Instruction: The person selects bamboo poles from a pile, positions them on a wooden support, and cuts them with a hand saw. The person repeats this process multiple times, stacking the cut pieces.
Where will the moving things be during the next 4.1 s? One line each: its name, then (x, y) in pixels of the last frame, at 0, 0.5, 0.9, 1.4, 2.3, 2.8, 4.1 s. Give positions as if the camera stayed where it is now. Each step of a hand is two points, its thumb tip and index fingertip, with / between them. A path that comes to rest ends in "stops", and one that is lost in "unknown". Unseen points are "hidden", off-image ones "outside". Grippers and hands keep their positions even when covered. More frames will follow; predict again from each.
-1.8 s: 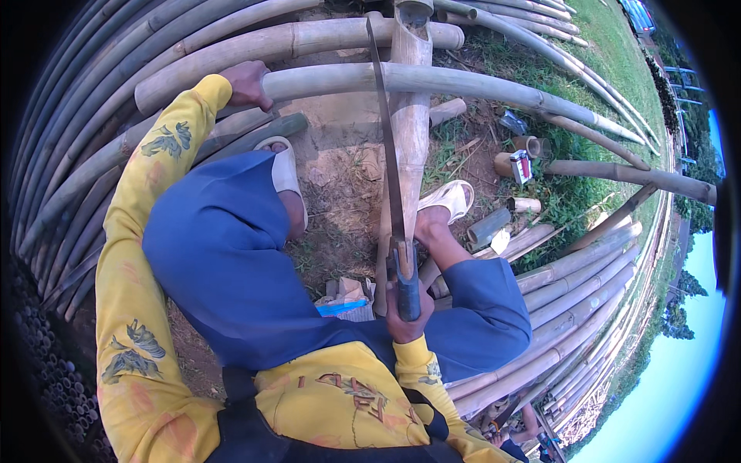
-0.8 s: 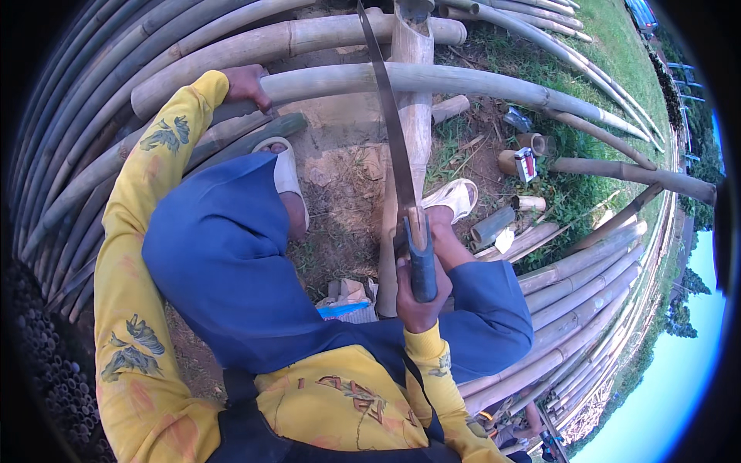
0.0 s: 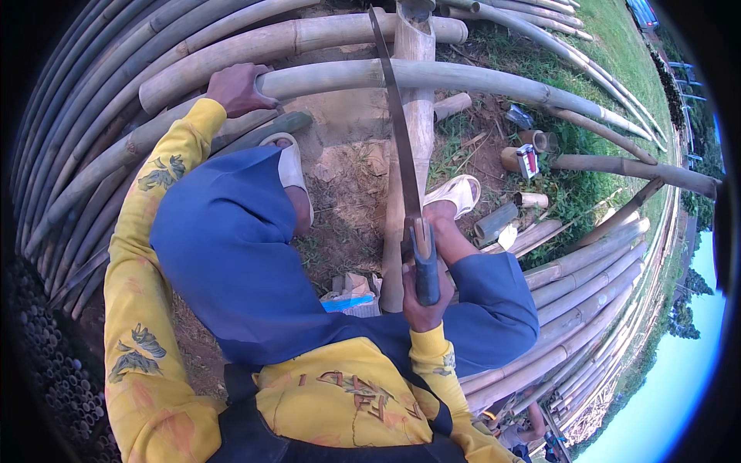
hand saw: (408, 179) (406, 172) (412, 197) (408, 185) (416, 194) (413, 178) (416, 168)
right hand: (406, 257)/(414, 243) (407, 254)/(414, 241) (416, 280)/(423, 266) (414, 263)/(421, 247) (421, 276)/(427, 263) (416, 255)/(424, 243) (422, 256)/(427, 247)

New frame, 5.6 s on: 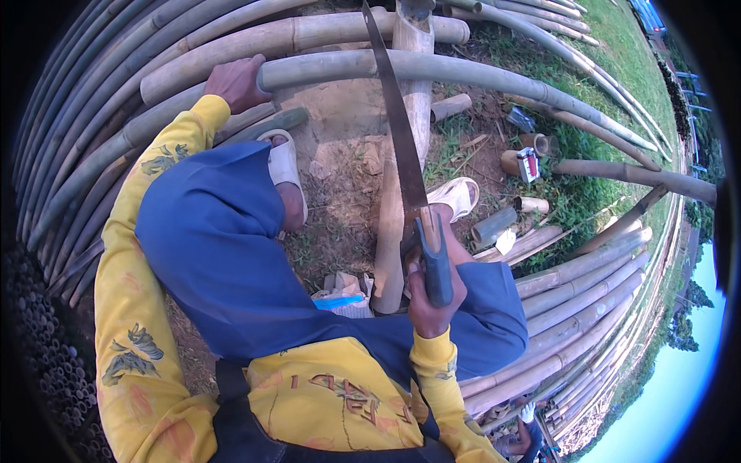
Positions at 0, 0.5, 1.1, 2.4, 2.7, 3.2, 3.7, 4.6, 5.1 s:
hand saw: (409, 168) (409, 184) (397, 118) (395, 174) (391, 157) (391, 158) (390, 155) (383, 99) (388, 134)
right hand: (416, 268)/(423, 256) (419, 283)/(426, 276) (401, 206)/(408, 193) (392, 252)/(399, 236) (387, 242)/(394, 226) (389, 245)/(395, 231) (388, 243)/(394, 231) (377, 180)/(385, 173) (386, 227)/(394, 222)

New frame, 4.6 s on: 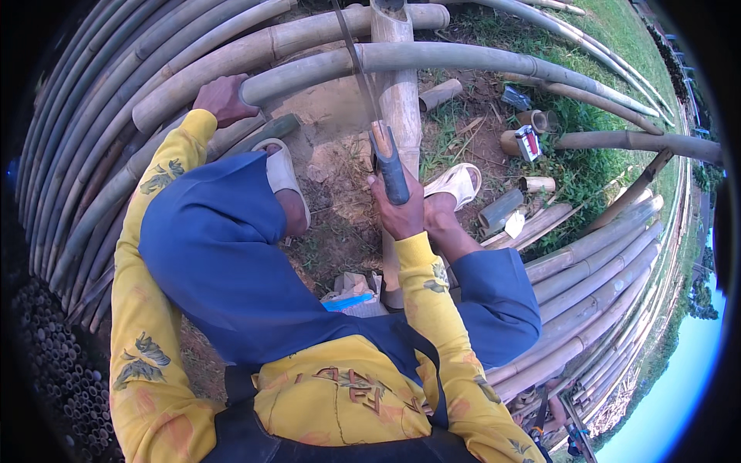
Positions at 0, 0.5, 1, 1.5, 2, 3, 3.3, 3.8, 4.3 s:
hand saw: (367, 98) (377, 133) (383, 150) (382, 170) (586, 266) hidden hidden hidden hidden
long gray bamboo pole: (475, 59) (469, 58) (470, 56) (494, 62) stops
short bamboo section: hidden hidden hidden (265, 64) (273, 104) hidden hidden hidden hidden
pale green bamboo pole: (106, 192) (106, 192) (106, 192) (106, 192) (106, 192) (106, 192) (106, 192) (119, 247) (144, 266)
left hand: (256, 108)/(249, 79) (255, 113)/(246, 83) (251, 111)/(242, 87) (226, 100)/(215, 76) (234, 138)/(227, 108) (254, 135)/(246, 124) (252, 147)/(241, 121) (221, 167)/(208, 148) (215, 215)/(189, 205)
right hand: (371, 180)/(378, 172) (385, 226)/(393, 220) (393, 239)/(400, 228) (396, 249)/(401, 242) (543, 350)/(553, 349) (503, 287)/(507, 283) (585, 216)/(590, 203) (343, 109)/(341, 86) (294, 116)/(311, 114)

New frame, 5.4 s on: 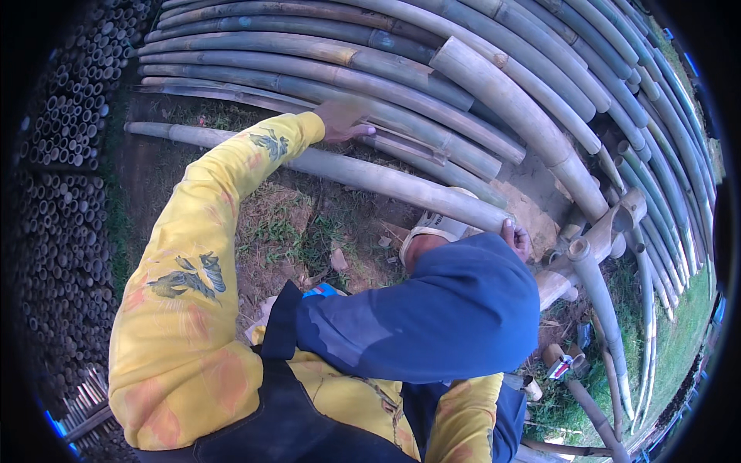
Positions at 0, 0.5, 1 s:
pale green bamboo pole: (330, 166) (307, 138) (328, 145)
thin bamboo strip: (284, 105) (271, 156) (289, 198)
left hand: (371, 133)/(360, 121) (374, 174)/(351, 160) (354, 207)/(340, 199)
right hand: (506, 221)/(508, 226) (508, 205)/(516, 199) (498, 240)/(500, 231)

